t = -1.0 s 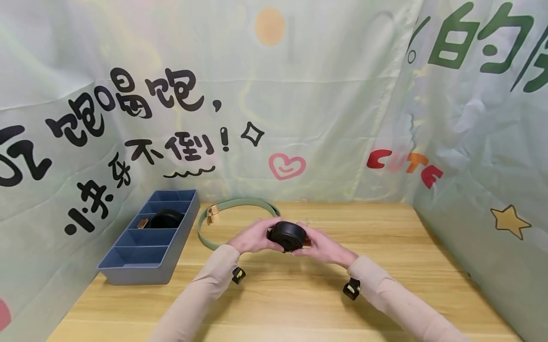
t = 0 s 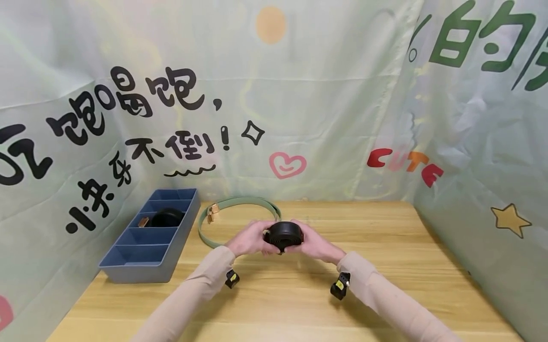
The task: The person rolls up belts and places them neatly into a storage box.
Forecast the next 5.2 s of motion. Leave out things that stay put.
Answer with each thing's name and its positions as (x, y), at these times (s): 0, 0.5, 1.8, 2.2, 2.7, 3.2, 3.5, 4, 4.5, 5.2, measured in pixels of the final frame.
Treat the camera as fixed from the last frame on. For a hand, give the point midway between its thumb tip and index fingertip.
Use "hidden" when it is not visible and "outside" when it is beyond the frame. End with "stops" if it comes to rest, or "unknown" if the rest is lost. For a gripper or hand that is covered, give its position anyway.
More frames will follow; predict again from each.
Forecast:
rolled black belt: (283, 236) (281, 237) (212, 228) (180, 217) (162, 227) (162, 235) (161, 236) (155, 235) stops
left hand: (287, 244) (287, 246) (209, 234) (176, 221) (153, 229) (157, 231) (157, 233) (160, 223) (202, 229) (244, 251)
right hand: (286, 242) (283, 243) (218, 231) (205, 247) (167, 274) (168, 280) (166, 285) (174, 286) (228, 248) (281, 236)

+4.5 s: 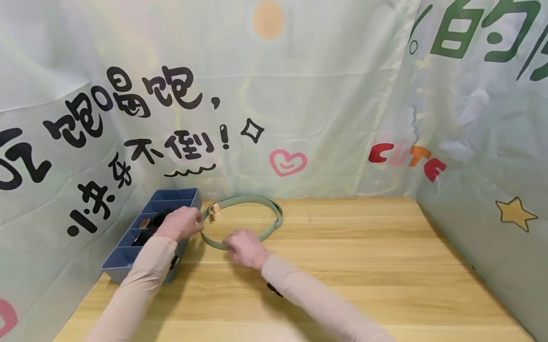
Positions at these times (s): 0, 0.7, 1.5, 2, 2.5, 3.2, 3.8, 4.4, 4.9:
green belt with gold buckle: (241, 221) (244, 222) (267, 226) (267, 225) (286, 231) (334, 235) (344, 238) (352, 239) (354, 238)
left hand: (204, 229) (246, 250) (261, 252) (299, 247) (290, 259) (279, 258) (274, 254) (285, 259) (283, 259)
right hand: (229, 247) (283, 234) (299, 237) (302, 227) (325, 224) (376, 226) (368, 221) (298, 268) (291, 260)

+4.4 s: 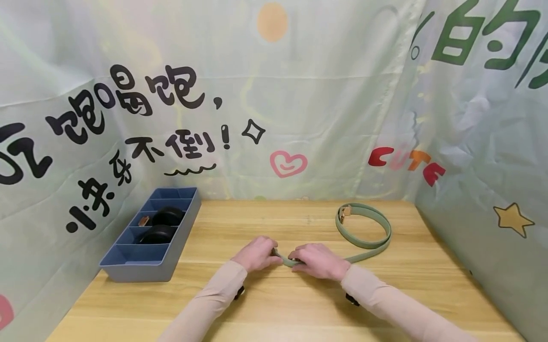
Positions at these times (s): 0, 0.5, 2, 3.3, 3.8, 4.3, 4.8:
left hand: (284, 261) (282, 260) (289, 250) (286, 259) stops
right hand: (296, 269) (290, 262) stops

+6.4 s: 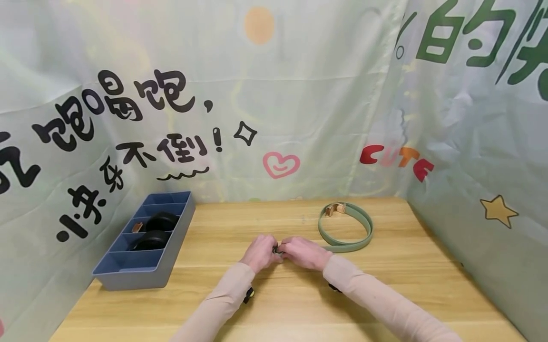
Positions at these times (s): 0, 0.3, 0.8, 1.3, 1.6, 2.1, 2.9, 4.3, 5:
green belt with gold buckle: (337, 233) (337, 233) (337, 234) (335, 233) (334, 232) (333, 233) (331, 231) (327, 229) (326, 230)

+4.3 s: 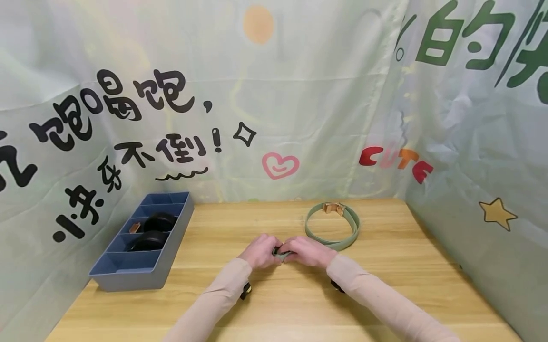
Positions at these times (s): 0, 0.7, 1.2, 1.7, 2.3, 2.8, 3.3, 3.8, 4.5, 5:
green belt with gold buckle: (326, 231) (325, 231) (323, 230) (322, 231) (319, 231) (317, 230) (314, 229) (312, 230) (308, 230) (306, 229)

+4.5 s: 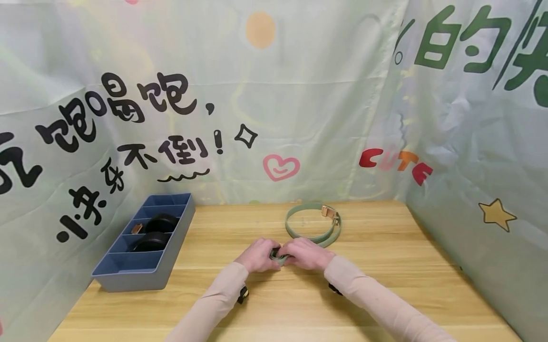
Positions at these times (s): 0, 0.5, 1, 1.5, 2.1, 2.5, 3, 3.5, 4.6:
green belt with gold buckle: (309, 231) (306, 230) (305, 229) (302, 229) (298, 228) (296, 228) (294, 228) (292, 228) (328, 244)
right hand: (286, 264) (286, 264) (283, 264) (283, 264) (282, 263) (280, 264) (282, 265) (283, 264) (353, 230)

